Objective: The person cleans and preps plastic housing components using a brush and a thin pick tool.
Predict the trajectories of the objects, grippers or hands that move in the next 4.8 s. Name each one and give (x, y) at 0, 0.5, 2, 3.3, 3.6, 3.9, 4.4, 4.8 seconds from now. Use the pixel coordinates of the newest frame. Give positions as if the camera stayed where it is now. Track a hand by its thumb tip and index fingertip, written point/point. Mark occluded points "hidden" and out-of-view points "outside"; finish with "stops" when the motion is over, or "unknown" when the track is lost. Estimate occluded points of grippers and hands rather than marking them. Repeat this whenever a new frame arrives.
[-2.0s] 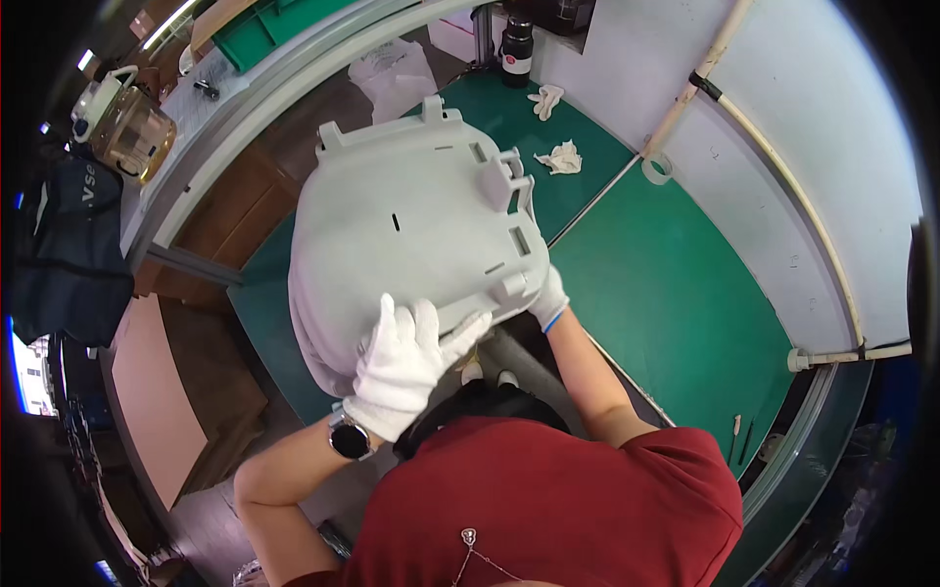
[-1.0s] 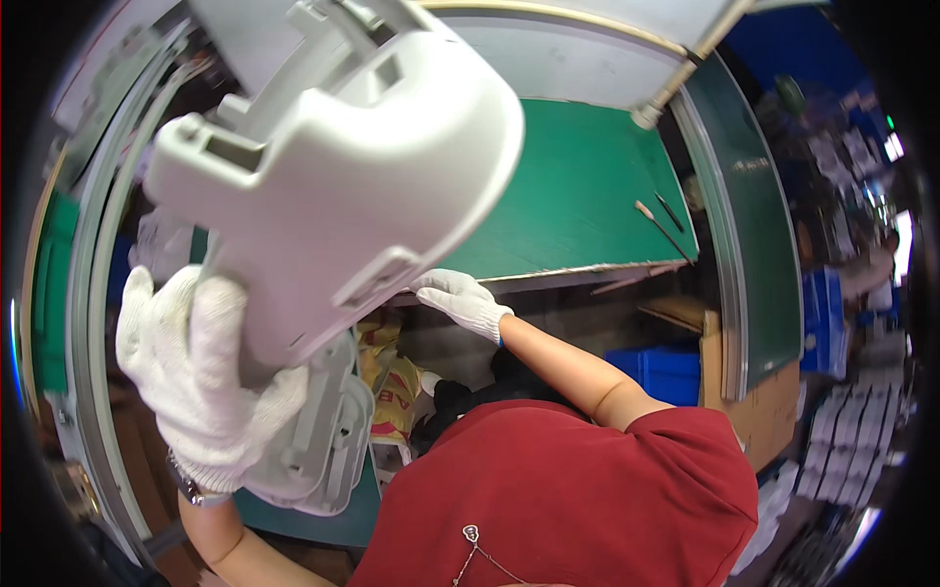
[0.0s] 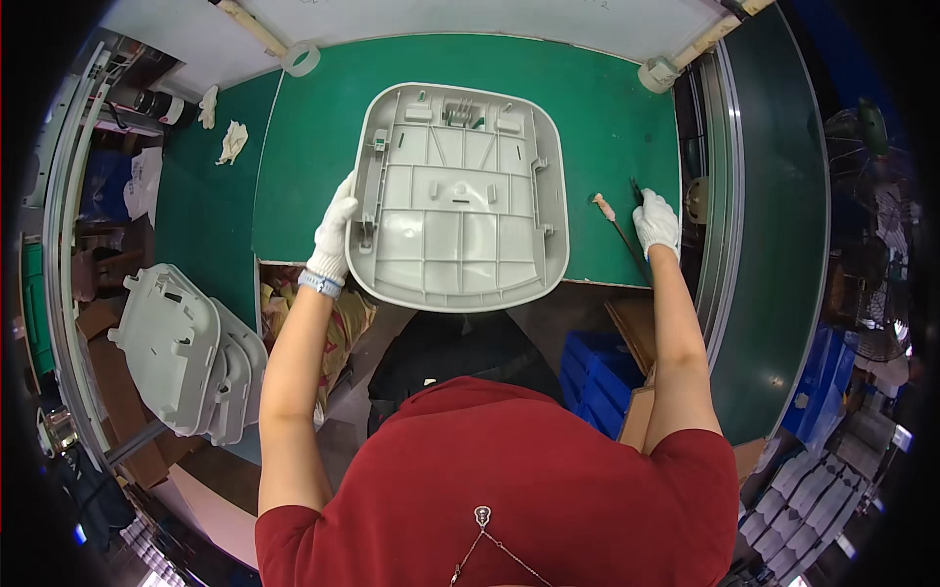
light grey plastic housing: (458, 197) (459, 188) (459, 188) (446, 185) stops
long thin brush with pale tip: (620, 235) (620, 235) (620, 235) (614, 222) (533, 219) (522, 226) (519, 235) (551, 259)
thin black pick tool: (640, 203) (462, 240) (486, 200) (634, 218) stops
left hand: (352, 198)/(364, 168) (467, 237)/(468, 228) (484, 210)/(441, 160) (453, 217)/(432, 159) (457, 219)/(424, 158) (459, 221)/(429, 160) (431, 193)/(438, 160) (430, 194)/(438, 160)
right hand: (642, 207)/(646, 190) (470, 251)/(450, 248) (494, 211)/(484, 198) (606, 214)/(604, 200) (501, 206)/(491, 194) (480, 211)/(481, 201) (465, 234)/(471, 235) (502, 265)/(501, 265)

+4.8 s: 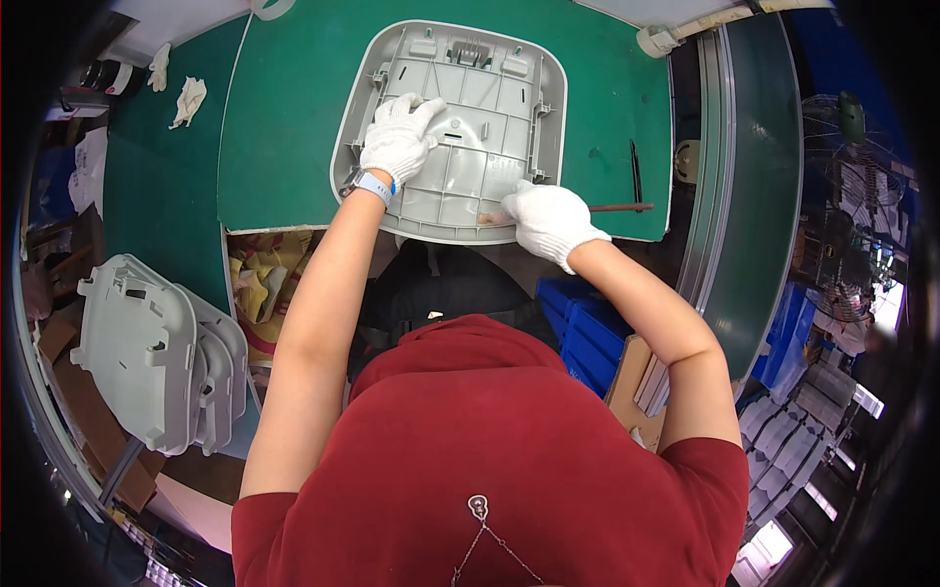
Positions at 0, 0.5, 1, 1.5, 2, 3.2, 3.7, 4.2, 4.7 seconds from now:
long thin brush with pale tip: (566, 213) (580, 203) (603, 208) (595, 139) (600, 163) (610, 139) (549, 104) (550, 104) (480, 81)
left hand: (429, 142)/(437, 105) (429, 140)/(437, 103) (434, 142)/(433, 101) (435, 140)/(430, 97) (651, 281)/(661, 263) (646, 303)/(649, 290) (498, 193)/(483, 138) (500, 195)/(486, 140) (503, 200)/(486, 144)
right hand: (517, 219)/(513, 218) (523, 216)/(528, 215) (562, 198)/(553, 195) (577, 124)/(576, 119) (576, 155)/(584, 135) (601, 135)/(601, 124) (511, 90)/(504, 91) (517, 93)/(501, 89) (468, 71)/(468, 66)

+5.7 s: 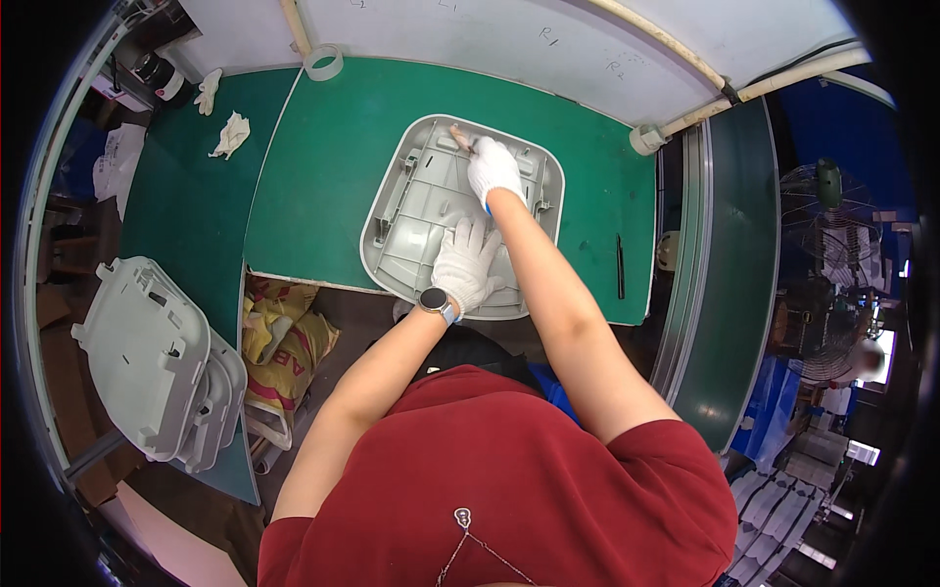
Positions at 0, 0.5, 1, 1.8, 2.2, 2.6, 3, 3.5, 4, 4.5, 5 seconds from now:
light grey plastic housing: (461, 216) (463, 214) (463, 215) (463, 218) (449, 211) (461, 203) (483, 192) (484, 224) (477, 217) (471, 210) (469, 210)
long thin brush with pale tip: (492, 169) (505, 168) (596, 242) (569, 270) (569, 270) (569, 270) (569, 270) (569, 270) (606, 234) (573, 180) (498, 150)
thin black pick tool: (620, 267) (620, 267) (620, 267) (616, 264) (580, 242) (592, 255) (610, 249) (601, 256) (613, 262) (631, 271) (631, 271)
left hand: (499, 279)/(490, 230) (499, 281)/(493, 231) (496, 282)/(491, 232) (395, 277)/(388, 243) (350, 222)/(358, 214) (360, 220)/(357, 176) (447, 294)/(424, 220) (450, 319)/(434, 255) (456, 313)/(400, 221) (448, 306)/(398, 213) (448, 301)/(420, 232)
right hand: (479, 159)/(477, 154) (473, 151)/(476, 149) (588, 234)/(586, 219) (606, 276)/(616, 266) (557, 242)/(561, 238) (568, 252)/(567, 241) (584, 256)/(588, 221) (590, 256)/(605, 235) (591, 235)/(593, 209) (549, 174)/(546, 133) (457, 138)/(451, 110)

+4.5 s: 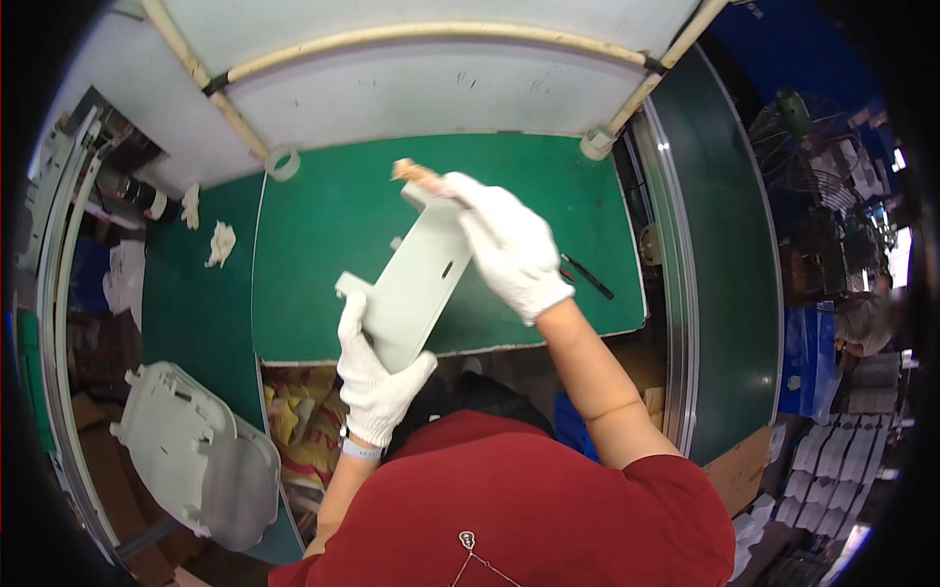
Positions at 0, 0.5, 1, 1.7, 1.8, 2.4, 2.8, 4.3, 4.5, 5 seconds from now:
light grey plastic housing: (419, 271) (417, 273) (418, 273) (419, 276) (418, 275) (418, 266) (421, 266) (420, 252) (422, 253) (431, 245)
long thin brush with pale tip: (485, 220) (420, 213) (424, 214) (422, 213) (422, 213) (525, 282) (506, 309) (522, 225) (520, 223) (505, 252)
left hand: (419, 361)/(352, 292) (420, 357)/(376, 303) (424, 357)/(379, 304) (424, 357)/(378, 305) (421, 358)/(377, 305) (420, 352)/(349, 294) (416, 357)/(347, 291) (439, 316)/(397, 256) (440, 317)/(398, 259) (441, 317)/(399, 250)
right hand: (469, 220)/(452, 185) (386, 213)/(374, 189) (389, 212)/(377, 189) (386, 213)/(377, 186) (383, 214)/(374, 183) (500, 288)/(477, 282) (483, 315)/(454, 304) (517, 228)/(511, 215) (520, 224)/(513, 215) (492, 250)/(482, 236)

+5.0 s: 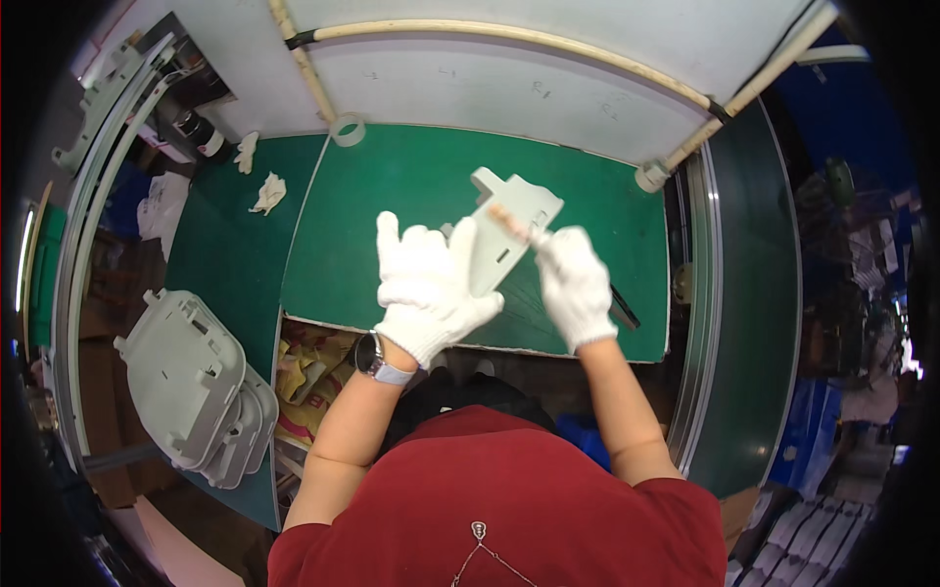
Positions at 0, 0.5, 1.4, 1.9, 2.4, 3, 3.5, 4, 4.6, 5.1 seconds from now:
light grey plastic housing: (492, 235) (495, 274) (514, 279) (472, 301) (416, 297) (331, 246) (391, 243) (340, 227) (325, 250) (325, 250)
long thin brush with pale tip: (558, 257) (604, 256) (602, 303) (617, 284) (554, 317) (569, 344) (565, 344) (563, 340) (562, 315) (633, 289)
left hand: (486, 304)/(461, 232) (432, 338)/(394, 255) (458, 341)/(454, 302) (374, 309)/(360, 263) (339, 337)/(356, 321) (327, 303)/(339, 282) (358, 289)/(361, 261) (332, 307)/(325, 296) (242, 368)/(226, 335) (196, 421)/(191, 387)
right hand: (545, 253)/(539, 239) (591, 257)/(590, 239) (580, 305)/(565, 283) (605, 284)/(603, 270) (540, 310)/(539, 298) (556, 336)/(554, 324) (549, 339)/(548, 327) (548, 334)/(547, 322) (555, 312)/(551, 297) (626, 284)/(622, 269)

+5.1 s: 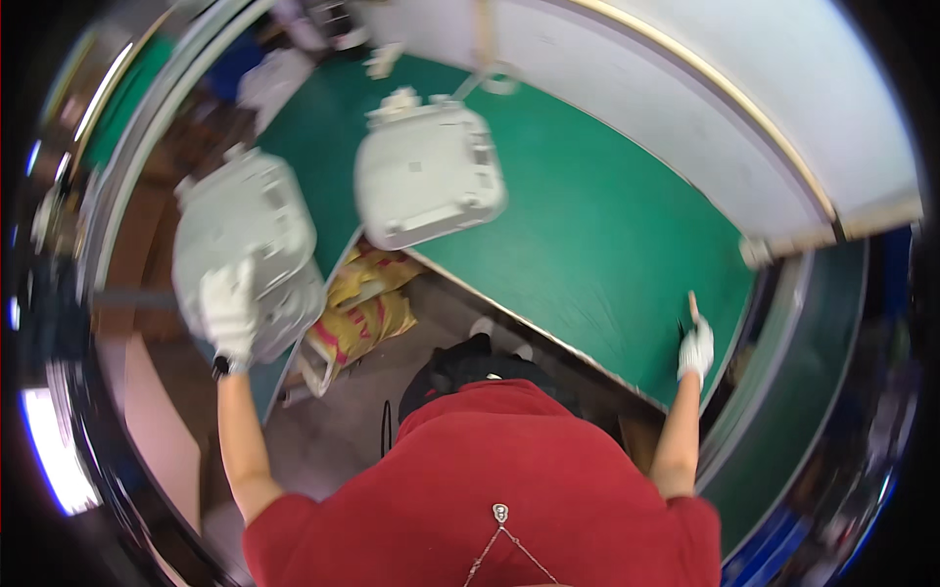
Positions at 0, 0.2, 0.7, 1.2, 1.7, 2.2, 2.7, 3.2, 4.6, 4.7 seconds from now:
light grey plastic housing: (242, 235) (217, 198) (524, 219) (584, 278) (581, 278) (581, 278) (583, 278) (575, 277) stops
long thin brush with pale tip: (698, 338) (698, 327) (696, 335) (696, 335) (696, 335) (696, 335) (696, 335) (696, 335) (643, 299) (650, 290)
thin black pick tool: (683, 338) (683, 338) (687, 354) (633, 306) (612, 290) (610, 290) (611, 289) (674, 341) (679, 333) (679, 333)
left hand: (233, 297)/(242, 262) (207, 281)/(194, 237) (415, 196)/(424, 184) (553, 238)/(558, 200) (590, 292)/(586, 240) (589, 292)/(585, 245) (590, 292)/(586, 245) (572, 285)/(584, 248) stops
right hand: (693, 330)/(695, 314) (687, 324)/(699, 309) (671, 352)/(682, 340) (616, 318)/(616, 296) (600, 301)/(596, 288) (598, 303)/(595, 288) (601, 305)/(598, 288) (667, 349)/(676, 335) (624, 283)/(620, 276) (620, 278)/(620, 274)

